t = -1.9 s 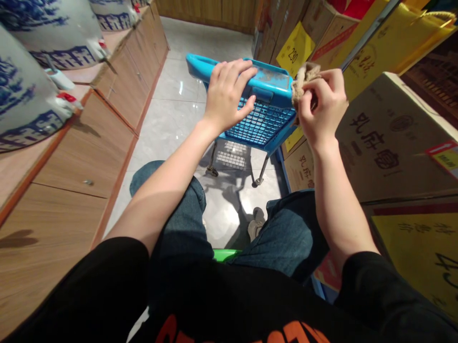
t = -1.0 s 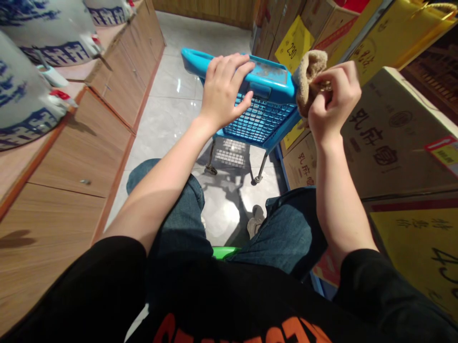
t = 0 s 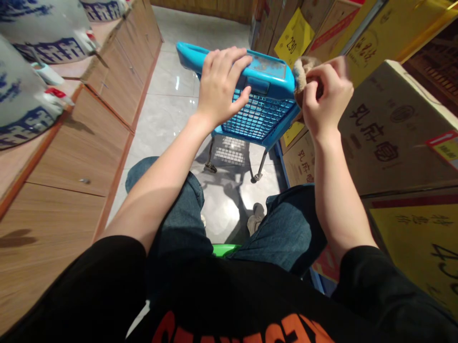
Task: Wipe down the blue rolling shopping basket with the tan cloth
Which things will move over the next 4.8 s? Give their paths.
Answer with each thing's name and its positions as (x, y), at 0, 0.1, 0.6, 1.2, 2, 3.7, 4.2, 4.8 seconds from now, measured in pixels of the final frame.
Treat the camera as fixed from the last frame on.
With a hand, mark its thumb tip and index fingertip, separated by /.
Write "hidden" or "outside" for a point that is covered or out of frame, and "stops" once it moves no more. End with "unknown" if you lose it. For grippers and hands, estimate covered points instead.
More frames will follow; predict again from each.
blue rolling shopping basket: (252, 103) (250, 102) (250, 103) (249, 103) (249, 103) (241, 102) stops
tan cloth: (303, 76) (299, 68) (301, 71) (307, 83) (307, 85) (295, 80) (292, 78) (290, 77)
left hand: (242, 109)/(269, 68) (241, 106)/(265, 61) (240, 106)/(265, 59) (239, 105)/(263, 63) (232, 81)/(235, 59) (241, 86)/(248, 69) (245, 90)/(255, 72) (239, 86)/(246, 72)
right hand: (307, 82)/(302, 84) (299, 86)/(294, 85) (305, 89)/(300, 88) (322, 80)/(313, 85) (328, 75)/(317, 84) (311, 77)/(297, 85) unknown

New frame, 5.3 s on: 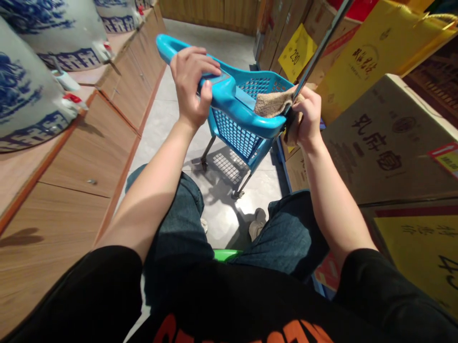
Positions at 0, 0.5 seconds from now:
blue rolling shopping basket: (243, 114) (263, 119)
tan cloth: (278, 105) (245, 109)
left hand: (213, 87)/(217, 76) (194, 49)/(203, 55)
right hand: (291, 96)/(285, 104) (250, 126)/(246, 105)

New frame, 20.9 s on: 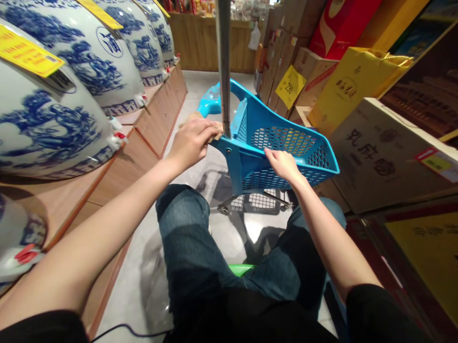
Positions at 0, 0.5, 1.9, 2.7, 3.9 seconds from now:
blue rolling shopping basket: (270, 148) (254, 153) (247, 198) (248, 223) (247, 208)
tan cloth: (204, 126) (189, 110) (203, 212) (206, 192) (197, 127)
left hand: (208, 140)/(220, 135) (193, 118)/(194, 108) (200, 234)/(210, 244) (196, 207)/(213, 206) (219, 130)/(228, 121)
right hand: (263, 148)/(263, 162) (233, 152)/(233, 139) unknown

